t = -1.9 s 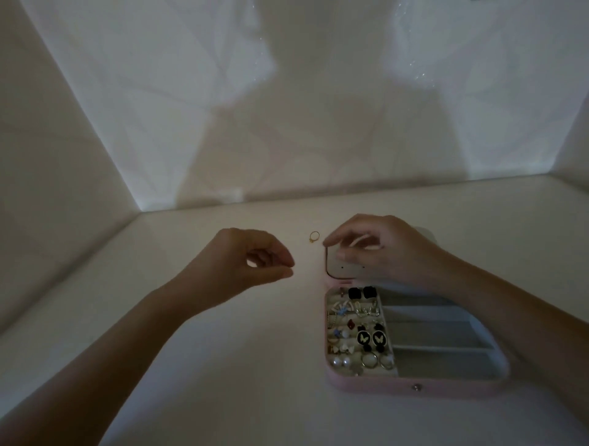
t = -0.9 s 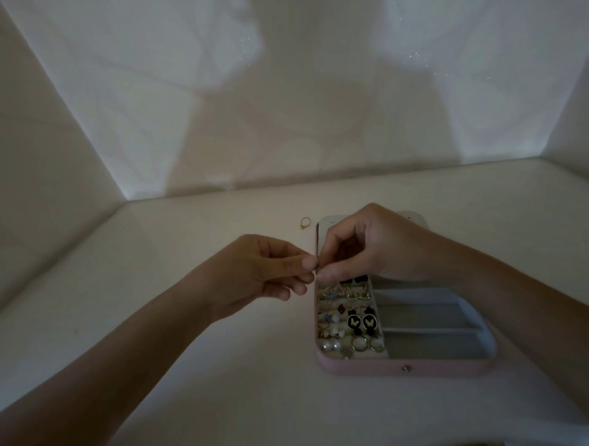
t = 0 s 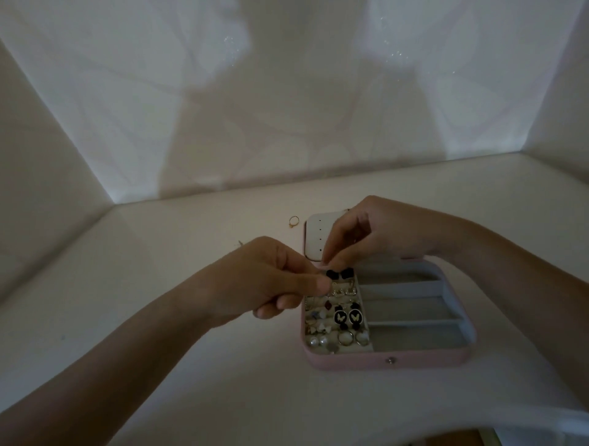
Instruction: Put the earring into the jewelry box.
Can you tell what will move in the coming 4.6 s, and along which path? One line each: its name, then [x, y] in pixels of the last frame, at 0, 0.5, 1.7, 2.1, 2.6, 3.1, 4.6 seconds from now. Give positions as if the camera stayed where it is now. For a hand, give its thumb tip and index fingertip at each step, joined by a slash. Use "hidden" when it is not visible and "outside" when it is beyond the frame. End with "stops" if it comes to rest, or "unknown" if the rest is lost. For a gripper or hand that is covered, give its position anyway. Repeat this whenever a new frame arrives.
small dark stud earring: [321, 288] [328, 304] [337, 302] stops
small shiny stud earring: [240, 243] [240, 243] [240, 243] [240, 243] [240, 243] hidden [341, 287]
left hand: [330, 284]/[331, 298] [327, 300]/[322, 312] [340, 292]/[332, 297] [337, 292]/[325, 284] [262, 230]/[246, 230] [244, 242]/[242, 231] [337, 284]/[359, 301]
right hand: [330, 267]/[322, 261] [324, 245]/[327, 249] [324, 244]/[326, 249] [323, 244]/[328, 250] [325, 231]/[322, 234] [326, 232]/[317, 234] [327, 236]/[317, 240]

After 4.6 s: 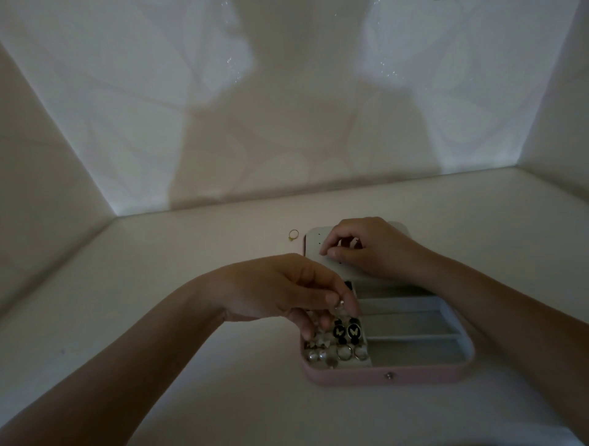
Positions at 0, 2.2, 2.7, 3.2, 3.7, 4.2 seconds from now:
small shiny stud earring: [341, 303] hidden hidden [352, 364] stops
right hand: [327, 251]/[317, 255] [337, 246]/[320, 256] [338, 247]/[321, 257] [335, 248]/[322, 258] [370, 329]/[307, 265] [344, 240]/[336, 238]

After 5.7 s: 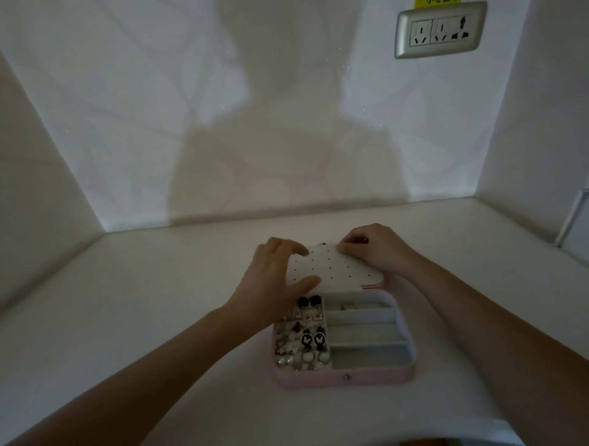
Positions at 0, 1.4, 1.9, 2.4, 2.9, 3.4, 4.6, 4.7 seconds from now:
pink jewelry box: [342, 322] [316, 296] [325, 315] [324, 316] [329, 312] [331, 314] [299, 304] [287, 298]
left hand: [317, 275]/[308, 248] [273, 262]/[280, 239] [289, 318]/[302, 264] [341, 315]/[324, 262] [349, 351]/[331, 254] [354, 358]/[329, 257] [295, 351]/[268, 259] [279, 340]/[262, 260]
right hand: [336, 244]/[337, 247] [349, 349]/[342, 324] [352, 333]/[385, 252] [349, 340]/[343, 283] [355, 342]/[353, 278] [354, 343]/[353, 276] [362, 321]/[357, 283] [358, 315]/[348, 286]

